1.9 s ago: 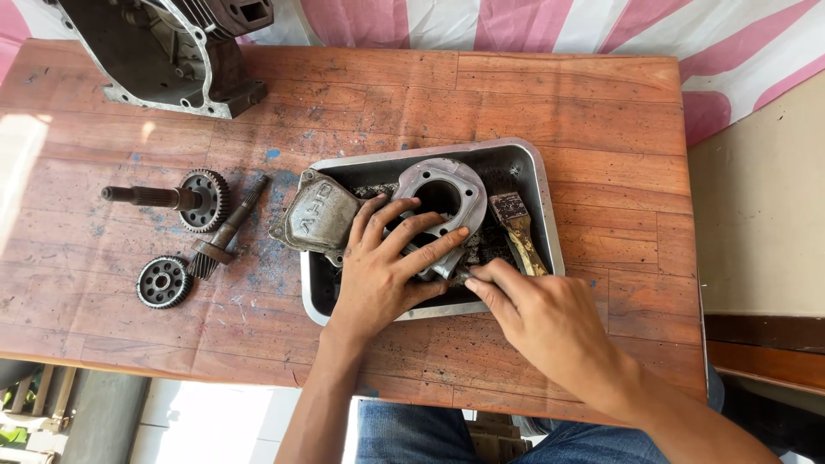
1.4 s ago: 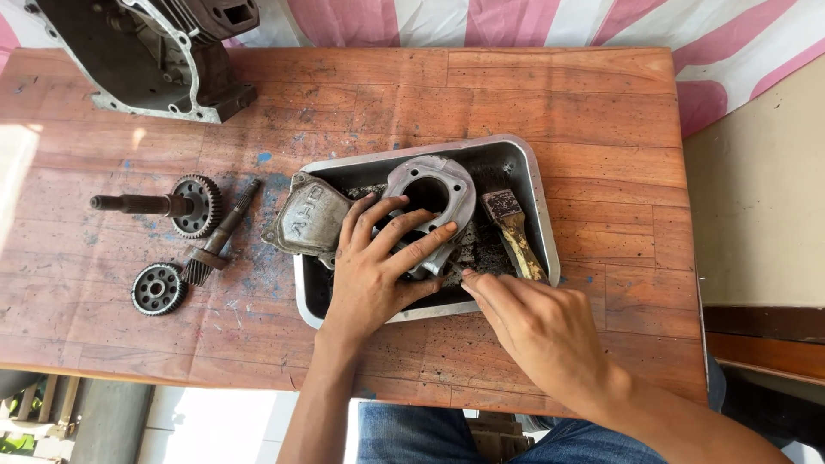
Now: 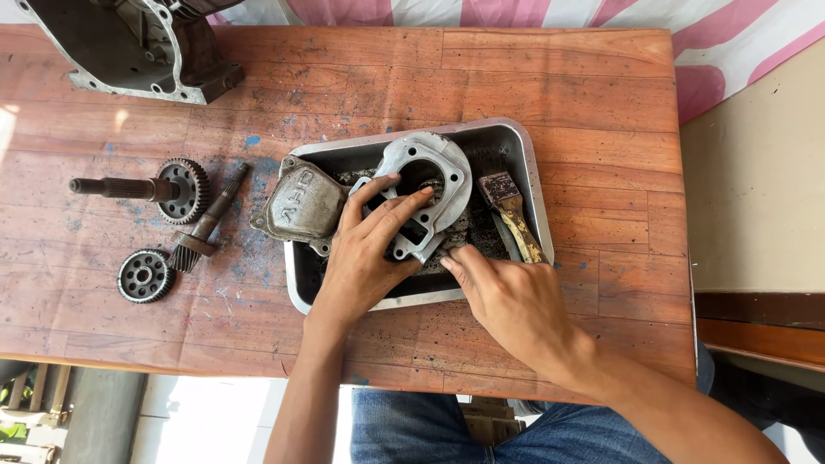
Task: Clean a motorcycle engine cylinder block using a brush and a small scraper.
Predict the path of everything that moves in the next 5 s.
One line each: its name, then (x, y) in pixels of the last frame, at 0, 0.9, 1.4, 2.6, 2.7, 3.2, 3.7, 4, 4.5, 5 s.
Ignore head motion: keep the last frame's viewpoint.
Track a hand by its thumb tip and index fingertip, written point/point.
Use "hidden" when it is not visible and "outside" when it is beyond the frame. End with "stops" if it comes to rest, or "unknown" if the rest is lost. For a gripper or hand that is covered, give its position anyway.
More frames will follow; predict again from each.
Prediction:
gray finned engine cylinder block: (420, 195) (413, 190) (412, 192) (409, 191) (408, 191) (409, 193) (404, 190) (411, 194) stops
right hand: (456, 266)/(458, 264) (458, 256)/(460, 261) (455, 264)/(452, 262) (450, 264)/(453, 260) (455, 262)/(456, 262) (446, 270)/(447, 269) (455, 258)/(455, 254) (446, 269)/(441, 269) (455, 266)/(448, 257) (448, 268)/(446, 265)

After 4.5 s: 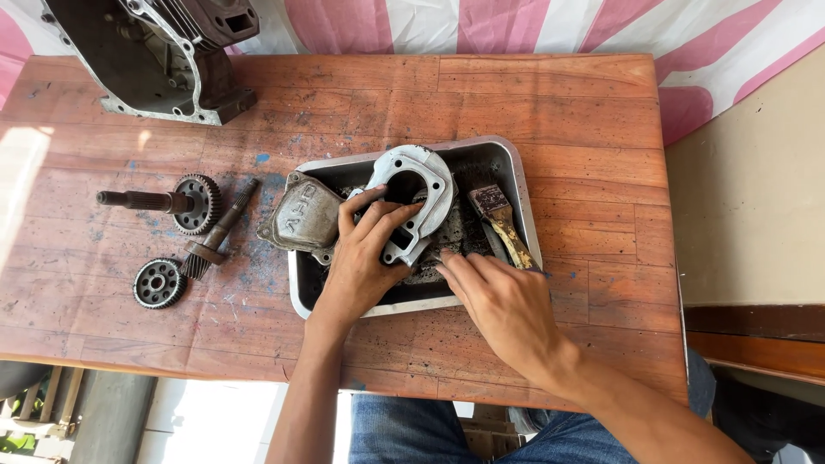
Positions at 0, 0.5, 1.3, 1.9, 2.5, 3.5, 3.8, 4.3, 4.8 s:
right hand: (452, 271)/(445, 263) (445, 274)/(443, 272) (445, 269)/(437, 278) (436, 277)/(436, 274) (459, 272)/(449, 262) (452, 273)/(452, 268) stops

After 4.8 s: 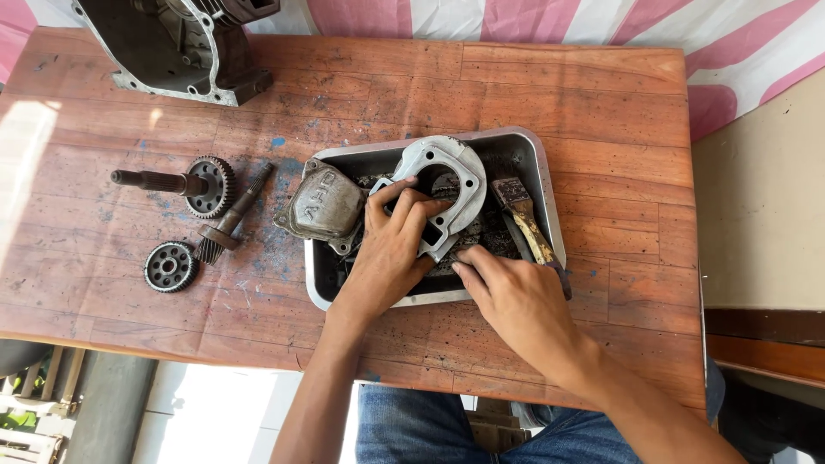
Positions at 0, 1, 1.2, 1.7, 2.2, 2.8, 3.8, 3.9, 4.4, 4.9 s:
gray finned engine cylinder block: (437, 196) (437, 194) (430, 193) (433, 186) (430, 176) (414, 185) (410, 185) (408, 186) (423, 188) (429, 188)
small thin metal scraper: (456, 260) hidden hidden hidden (448, 252) (432, 263) (432, 261) (434, 258) hidden hidden
left hand: (431, 256)/(445, 208) (467, 212)/(428, 144) (512, 210)/(440, 105) (483, 207)/(437, 101) (446, 195)/(379, 114) (410, 205)/(328, 138) (410, 204)/(349, 143) (404, 200)/(342, 143) (425, 208)/(368, 147) (438, 210)/(389, 146)
right hand: (464, 268)/(464, 264) (467, 271)/(463, 259) (464, 277)/(461, 258) (467, 273)/(470, 264) (461, 267)/(459, 261) (442, 272)/(436, 270) (442, 272)/(441, 264) (444, 269)/(443, 266) (457, 272)/(466, 273) (471, 262)/(474, 275)

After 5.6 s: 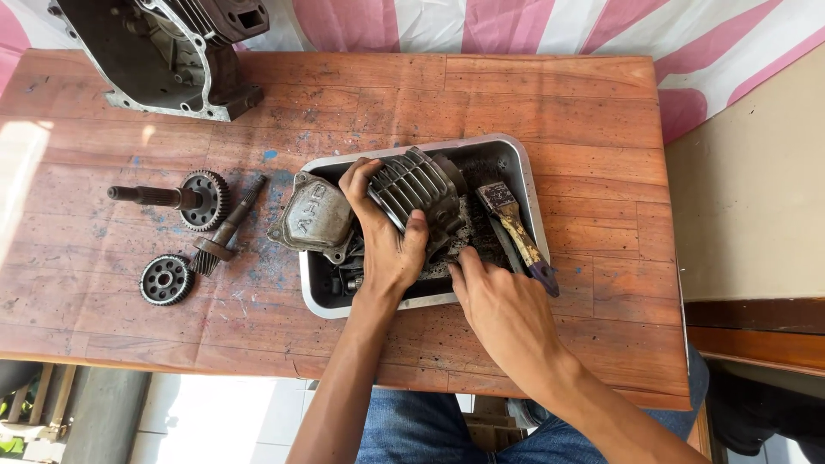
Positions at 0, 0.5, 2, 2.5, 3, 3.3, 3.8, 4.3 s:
gray finned engine cylinder block: (419, 196) (418, 195) (424, 201) (419, 192) (438, 168) (442, 164) stops
small thin metal scraper: hidden hidden hidden (464, 248) (492, 221) (506, 214) (522, 220) (500, 231)
left hand: (422, 219)/(377, 165) (423, 216)/(379, 160) (429, 219)/(387, 166) (422, 197)/(378, 151) (460, 154)/(417, 107) (468, 141)/(425, 102) (479, 143)/(436, 98) (485, 145)/(445, 96)
right hand: (458, 268)/(465, 256) (458, 265)/(463, 267) (460, 270)/(472, 267) (463, 253)/(475, 243) (492, 226)/(495, 218) (503, 220)/(508, 209) (509, 224)/(508, 220) (488, 235)/(490, 232)

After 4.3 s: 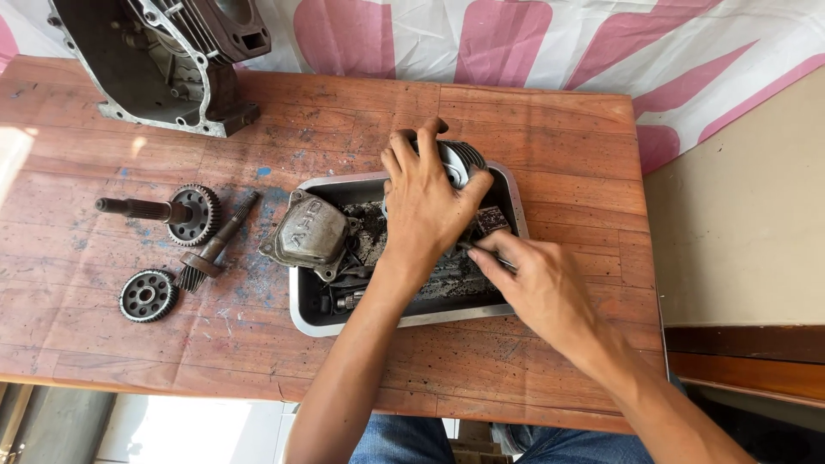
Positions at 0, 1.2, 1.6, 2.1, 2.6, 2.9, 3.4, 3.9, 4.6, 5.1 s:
gray finned engine cylinder block: (441, 187) (428, 198) (408, 228) (405, 235) (412, 235) (411, 236) (410, 238) (427, 237) stops
small thin metal scraper: (490, 256) (475, 262) (462, 287) (501, 311) (493, 275) (489, 280) (495, 298) (494, 306) (489, 312) (476, 303)
left hand: (478, 174)/(441, 127) (479, 183)/(448, 115) (466, 210)/(435, 148) (483, 225)/(454, 159) (468, 206)/(438, 177) (466, 206)/(431, 187) (466, 203)/(433, 182) (480, 211)/(450, 193) (497, 220)/(462, 199) (498, 236)/(472, 210)
right hand: (479, 260)/(481, 257) (473, 269)/(475, 261) (465, 293)/(463, 269) (495, 325)/(487, 317) (489, 282)/(483, 272) (461, 293)/(475, 277) (458, 297)/(471, 283) (459, 292)/(464, 289) (458, 297)/(461, 298) (447, 295)/(450, 294)

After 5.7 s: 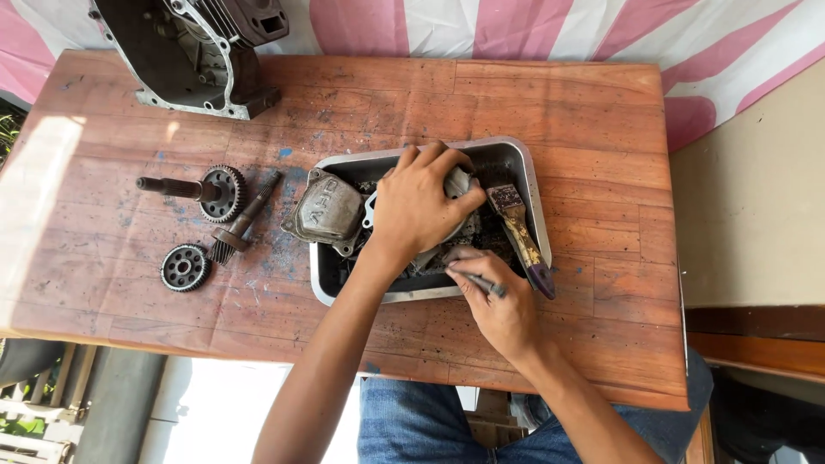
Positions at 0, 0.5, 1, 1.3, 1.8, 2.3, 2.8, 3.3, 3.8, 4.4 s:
left hand: (480, 186)/(466, 174) (484, 196)/(469, 174) (445, 284)/(407, 194) (455, 306)/(413, 192) (444, 298)/(407, 201) (450, 292)/(419, 200) (441, 288)/(418, 194) (444, 290)/(421, 193) (447, 283)/(418, 199) (447, 285)/(420, 203)

